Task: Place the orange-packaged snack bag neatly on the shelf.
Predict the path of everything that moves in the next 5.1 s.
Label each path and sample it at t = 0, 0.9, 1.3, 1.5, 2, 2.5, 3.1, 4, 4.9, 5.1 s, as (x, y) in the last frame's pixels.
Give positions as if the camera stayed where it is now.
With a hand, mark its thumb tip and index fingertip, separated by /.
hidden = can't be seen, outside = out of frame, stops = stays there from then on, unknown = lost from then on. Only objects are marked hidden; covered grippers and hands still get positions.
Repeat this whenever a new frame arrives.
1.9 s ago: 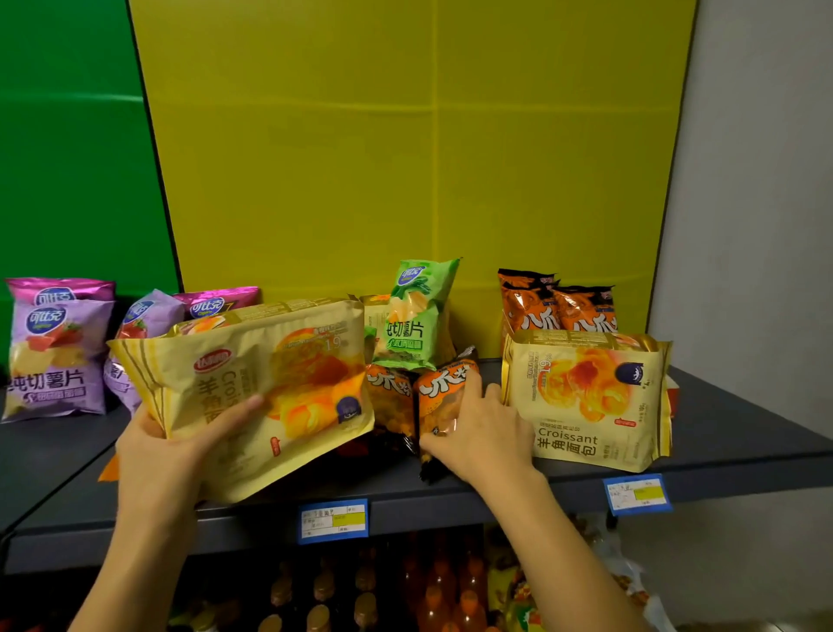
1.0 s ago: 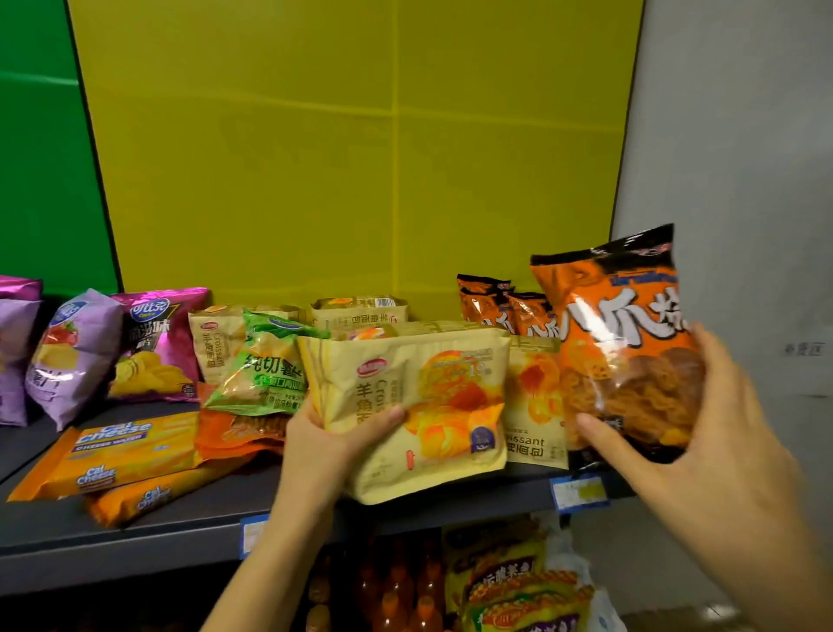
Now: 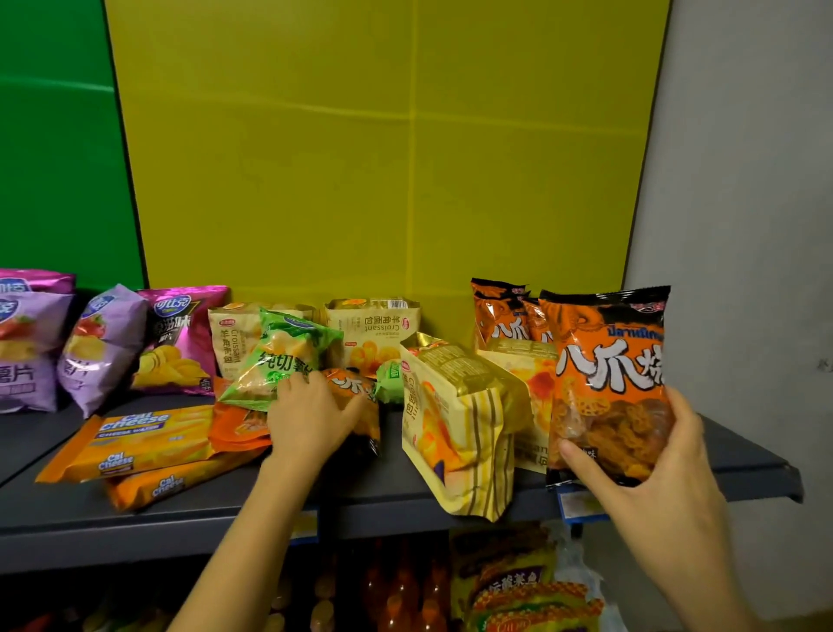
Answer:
orange and black snack bag: (609, 384) (610, 371) (700, 328) (767, 311) (735, 289) (710, 283) (644, 306) (577, 339) (602, 347) (599, 349)
orange and black snack bag: (351, 401) (308, 368) (314, 275) (415, 249) (621, 196) (634, 263) (558, 309) (520, 338) (545, 349) (545, 351)
left hand: (364, 391)/(317, 383) (331, 390)/(276, 373) (364, 315)/(300, 288) (435, 277)/(384, 255) (621, 231)/(589, 206) (653, 286)/(609, 274) (576, 327)/(536, 312) (533, 367)/(501, 344) (555, 366)/(528, 344) (557, 368)/(530, 345)
right hand: (555, 448)/(648, 378) (550, 430)/(642, 375) (622, 378)/(738, 335) (693, 354)/(790, 322) (722, 317)/(734, 291) (693, 309)/(694, 294) (641, 329)/(639, 313) (583, 367)/(594, 333) (597, 361)/(607, 345) (598, 367)/(600, 348)

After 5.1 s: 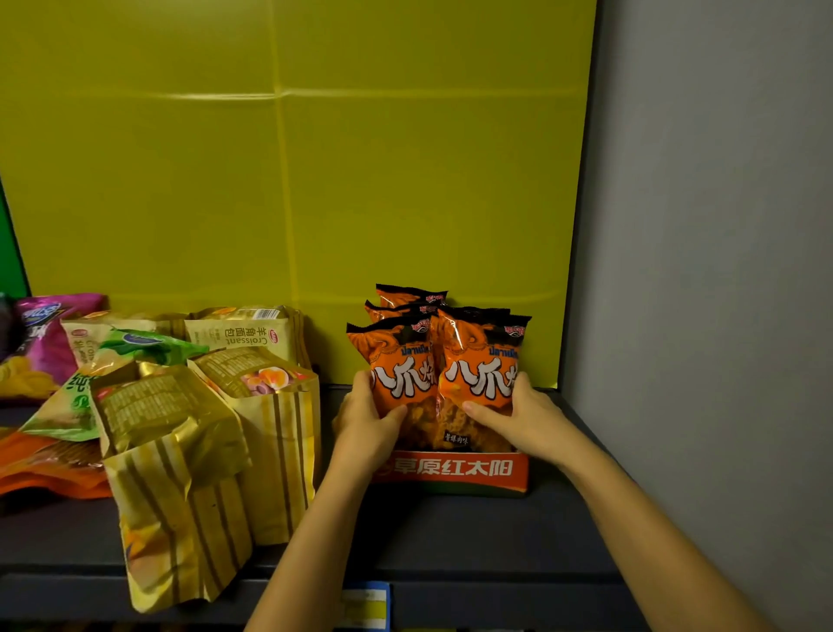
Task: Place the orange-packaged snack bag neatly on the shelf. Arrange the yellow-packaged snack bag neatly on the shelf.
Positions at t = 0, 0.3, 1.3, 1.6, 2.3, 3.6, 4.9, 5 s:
orange and black snack bag: (478, 378) (473, 377) (468, 364) (468, 364) (468, 364) hidden hidden hidden
orange and black snack bag: (398, 378) (397, 377) (378, 364) (378, 364) hidden hidden hidden hidden
green chip bag: (88, 384) (88, 384) (88, 384) (88, 384) (74, 389) (117, 390) outside outside
green chip bag: (210, 420) (210, 420) (210, 420) (210, 420) (210, 420) (232, 410) outside outside
left hand: (406, 402)/(385, 369) (404, 402)/(382, 365) outside outside (51, 361)/(42, 357) (119, 383)/(136, 377) outside outside
right hand: (462, 403)/(493, 375) (457, 406)/(492, 381) (232, 384)/(216, 380) outside (169, 314)/(184, 316) (182, 371)/(262, 373) outside outside

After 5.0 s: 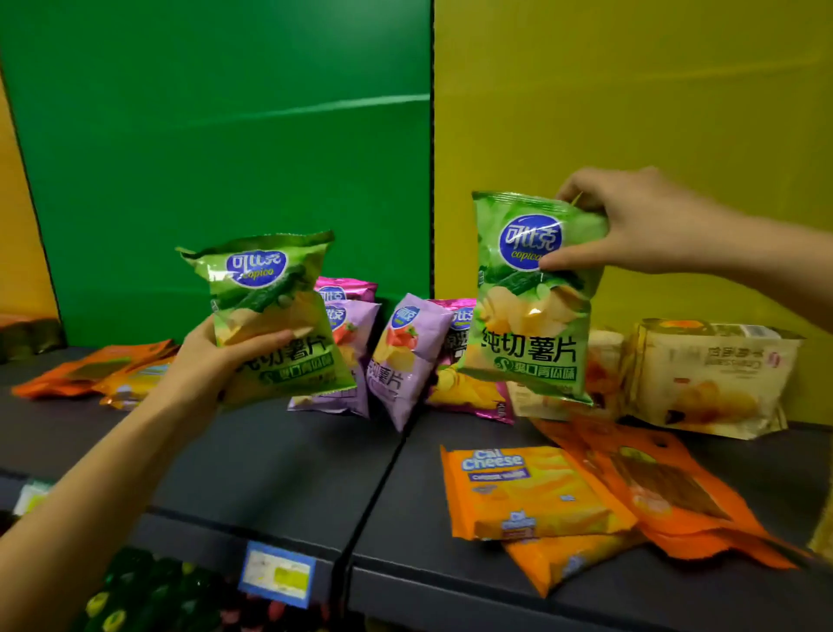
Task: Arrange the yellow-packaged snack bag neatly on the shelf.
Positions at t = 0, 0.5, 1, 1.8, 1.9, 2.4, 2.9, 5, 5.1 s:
green chip bag: (271, 319) (268, 376) (280, 368) (261, 367) (261, 366) (258, 364) (245, 365) (211, 387) (211, 387)
green chip bag: (535, 297) (341, 387) (358, 377) (317, 402) (330, 407) (353, 363) (362, 366) (335, 409) (335, 409)
purple chip bag: (346, 354) (346, 354) (346, 354) (346, 354) (346, 354) (346, 354) (346, 354) hidden (331, 328)
left hand: (288, 338)/(278, 313) (291, 398)/(288, 365) (310, 397)/(314, 364) (276, 397)/(309, 359) (279, 389)/(307, 358) (283, 375)/(301, 355) (278, 378)/(295, 353) unknown
right hand: (534, 264)/(546, 208) (373, 358)/(395, 314) (390, 354)/(402, 311) (349, 382)/(379, 380) (330, 393)/(419, 366) (364, 387)/(431, 362) (381, 387)/(438, 361) unknown

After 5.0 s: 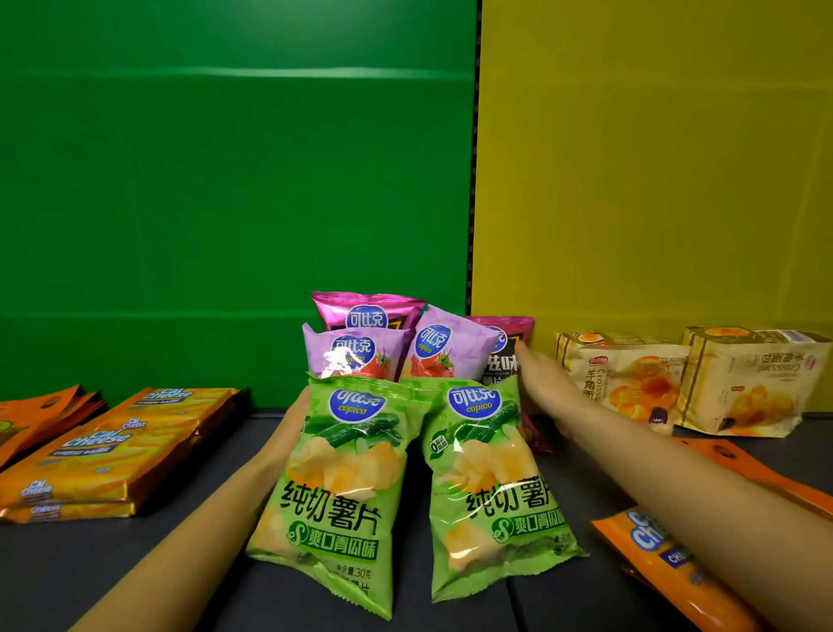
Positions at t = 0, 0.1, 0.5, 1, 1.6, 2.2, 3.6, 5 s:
green chip bag: (341, 489) (341, 489) (341, 489) (341, 489) (341, 489) (341, 489) (361, 538) (348, 449)
green chip bag: (492, 485) (492, 485) (492, 485) (492, 485) (492, 485) (492, 485) (555, 588) (472, 453)
purple chip bag: (446, 349) (446, 349) (440, 357) (492, 367) (485, 384) (479, 373) (458, 344) (458, 344)

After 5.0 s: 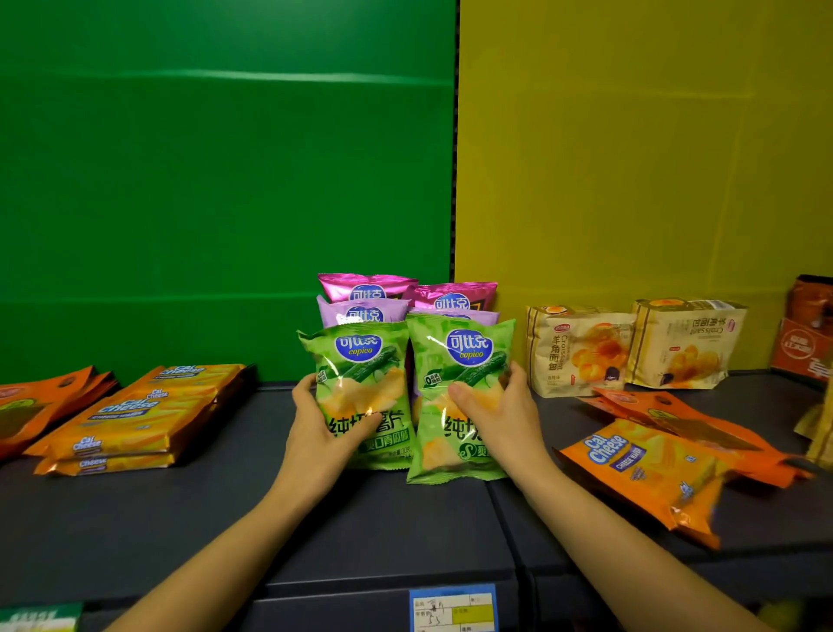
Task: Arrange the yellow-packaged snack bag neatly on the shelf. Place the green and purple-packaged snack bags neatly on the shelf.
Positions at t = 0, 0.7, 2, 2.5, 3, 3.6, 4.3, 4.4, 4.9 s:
green chip bag: (361, 395) (339, 404) (372, 407) stops
Cal Cheese wafer pack: (648, 472) (648, 472) (648, 472) (654, 465) (669, 467) (680, 416) (673, 353) (658, 349) (331, 371)
Cal Cheese wafer pack: (700, 517) (700, 517) (700, 517) (700, 517) (700, 517) (680, 481) (560, 437) (475, 447) outside
left hand: (386, 417)/(328, 368) (357, 424)/(312, 381) (477, 410)/(459, 393) (682, 465)/(594, 456) (558, 473)/(573, 507) (697, 473)/(605, 484) (524, 444)/(479, 395) (434, 463)/(382, 410) outside
right hand: (448, 386)/(501, 354) (461, 379)/(518, 346) (583, 366)/(581, 336) (656, 456)/(710, 463) (684, 460)/(700, 463) (701, 413)/(685, 400) (704, 348)/(679, 337) (709, 343)/(645, 333) (355, 377)/(374, 363)

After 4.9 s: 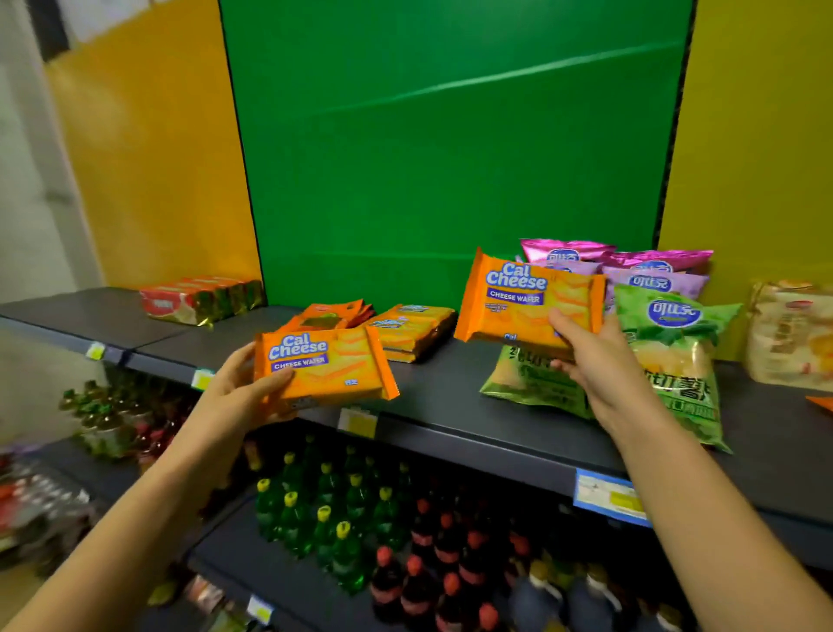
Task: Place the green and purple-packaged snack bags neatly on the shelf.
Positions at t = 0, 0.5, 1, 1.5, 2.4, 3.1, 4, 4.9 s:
Cal Cheese wafer pack: (531, 304) (442, 272) (426, 291) (415, 303) (409, 298) (396, 294) (391, 291) hidden
Cal Cheese wafer pack: (323, 366) (351, 330) (391, 327) (389, 325) (390, 322) (389, 320) (378, 306) hidden
left hand: (292, 365)/(280, 333) (329, 321)/(327, 313) (366, 317)/(364, 314) (367, 309)/(367, 307) (376, 304)/(376, 302) (379, 303)/(382, 297) (531, 396)/(545, 403) outside
right hand: (551, 307)/(565, 304) (458, 278)/(469, 280) (438, 288)/(450, 293) (423, 291)/(449, 307) (419, 305)/(437, 316) (421, 294)/(438, 297) (777, 489)/(758, 476) outside

